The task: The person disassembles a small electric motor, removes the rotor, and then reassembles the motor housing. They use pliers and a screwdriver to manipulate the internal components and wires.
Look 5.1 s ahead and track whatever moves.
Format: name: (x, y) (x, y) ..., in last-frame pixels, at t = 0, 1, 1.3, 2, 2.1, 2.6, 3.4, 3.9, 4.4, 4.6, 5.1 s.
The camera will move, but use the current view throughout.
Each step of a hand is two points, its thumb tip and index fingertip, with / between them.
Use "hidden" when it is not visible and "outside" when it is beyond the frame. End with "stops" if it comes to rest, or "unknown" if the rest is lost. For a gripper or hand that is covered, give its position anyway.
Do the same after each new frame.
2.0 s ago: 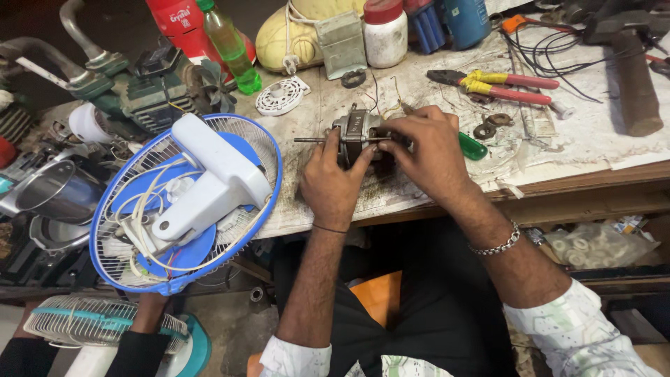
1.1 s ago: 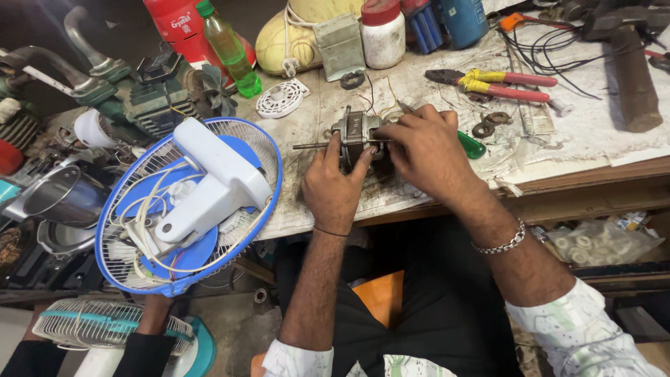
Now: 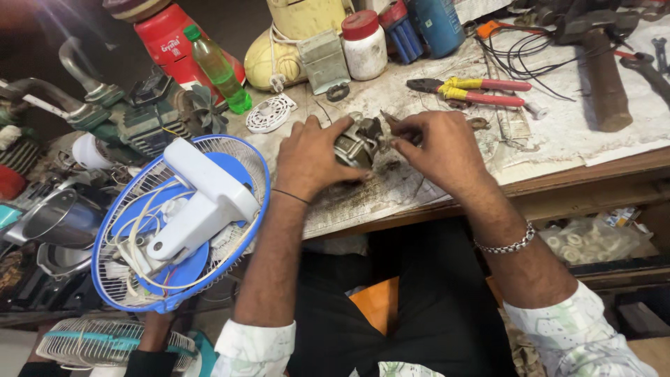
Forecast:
small metal electric motor: (356, 143) (351, 151) (351, 151) (352, 150) (353, 149) (339, 161) (335, 165) (335, 161) (343, 160) (346, 158) (348, 157)
long thin metal bolt: hidden hidden hidden hidden hidden (347, 166) (349, 169) (351, 170) (355, 172) (360, 172) (363, 172)
left hand: (359, 182)/(345, 124) (372, 171)/(346, 133) (371, 163)/(343, 132) (369, 173)/(353, 131) (363, 189)/(371, 153) (343, 180)/(337, 113) (335, 184)/(327, 102) (344, 180)/(340, 167) (349, 178)/(347, 167) (350, 177)/(352, 167) (357, 178)/(358, 166)
right hand: (395, 143)/(396, 131) (382, 154)/(383, 147) (380, 155)/(382, 147) (385, 153)/(386, 144) (399, 144)/(401, 135) (364, 166)/(361, 156) (354, 178)/(352, 168) (359, 179)/(354, 165) (362, 174)/(372, 163) (368, 183)/(374, 165) (371, 183)/(377, 167)

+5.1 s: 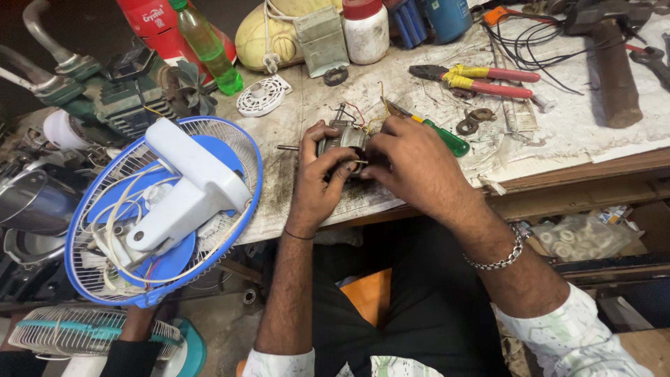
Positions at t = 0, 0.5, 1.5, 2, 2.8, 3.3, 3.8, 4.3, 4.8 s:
left hand: (353, 167)/(354, 155) (351, 164)/(351, 156) (350, 166)/(350, 158) (346, 174)/(341, 143) (346, 175)/(340, 150) (349, 172)/(313, 123) stops

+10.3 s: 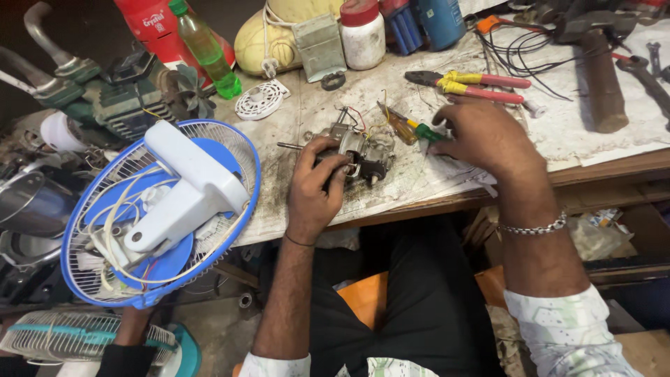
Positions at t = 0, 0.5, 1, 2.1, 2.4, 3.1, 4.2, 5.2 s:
amber-handled screwdriver: (402, 129) (401, 130) (394, 171) (377, 171) (367, 179) (354, 189) (360, 187) (367, 188)
left hand: (341, 172)/(344, 158) (344, 168)/(344, 157) (361, 172)/(355, 157) (357, 171)/(335, 130) (357, 169)/(341, 136) (355, 169)/(340, 135) stops
right hand: (439, 148)/(440, 127) (405, 134)/(411, 118) (412, 177)/(408, 158) (392, 178)/(406, 166) (391, 179)/(404, 166) (382, 186)/(399, 170) (380, 183)/(402, 169) (380, 176)/(399, 175)

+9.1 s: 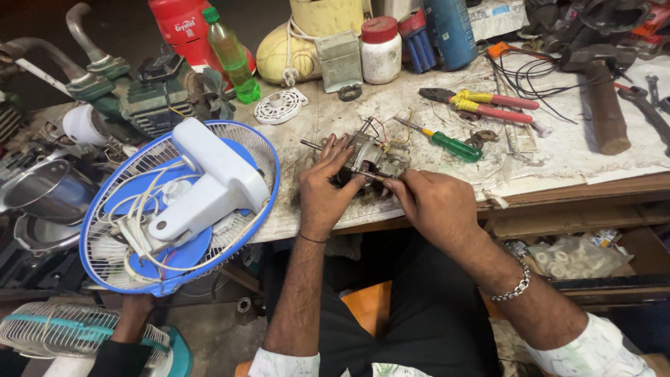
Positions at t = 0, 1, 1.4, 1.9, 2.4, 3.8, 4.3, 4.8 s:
left hand: (362, 180)/(353, 147) (388, 186)/(336, 132) (390, 180)/(336, 131) (395, 182)/(339, 132) (388, 178)/(338, 128) (400, 187)/(337, 135) (395, 185)/(337, 135) (381, 180)/(335, 134)
right hand: (388, 186)/(407, 187) (390, 191)/(404, 186) (400, 198)/(385, 181) (397, 197)/(390, 178) (403, 196)/(385, 177) (392, 175)/(386, 166) (398, 193)/(382, 170) (396, 200)/(379, 177)

